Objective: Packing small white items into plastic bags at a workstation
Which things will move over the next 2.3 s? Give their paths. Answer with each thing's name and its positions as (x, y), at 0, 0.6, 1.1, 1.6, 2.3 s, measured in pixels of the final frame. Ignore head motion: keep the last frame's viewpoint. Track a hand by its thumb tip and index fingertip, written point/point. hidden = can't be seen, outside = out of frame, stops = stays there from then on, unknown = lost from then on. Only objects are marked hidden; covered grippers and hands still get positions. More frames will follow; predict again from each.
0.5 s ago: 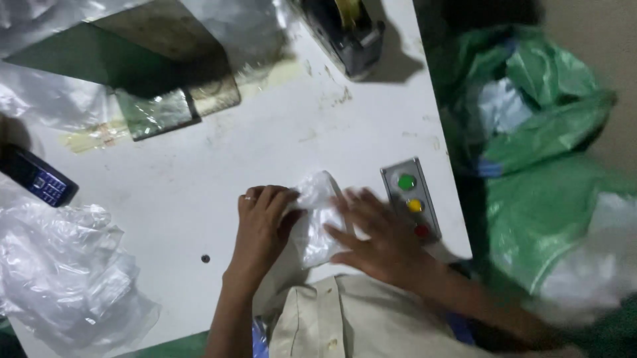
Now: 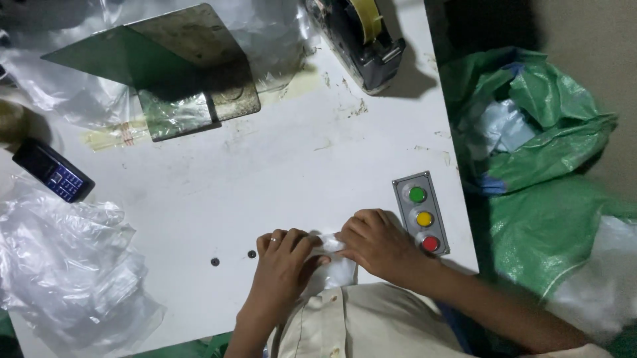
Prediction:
small clear plastic bag with white items: (332, 261) (320, 254) (283, 218) (296, 214) (524, 137)
left hand: (323, 259)/(319, 245) (306, 243)/(300, 241) (298, 242)/(293, 247) (318, 233)/(318, 242) (238, 45)/(240, 47)
right hand: (338, 254)/(340, 238) (324, 240)/(323, 228) (368, 36)/(379, 42) (332, 215)/(348, 226) (499, 166)/(532, 149)

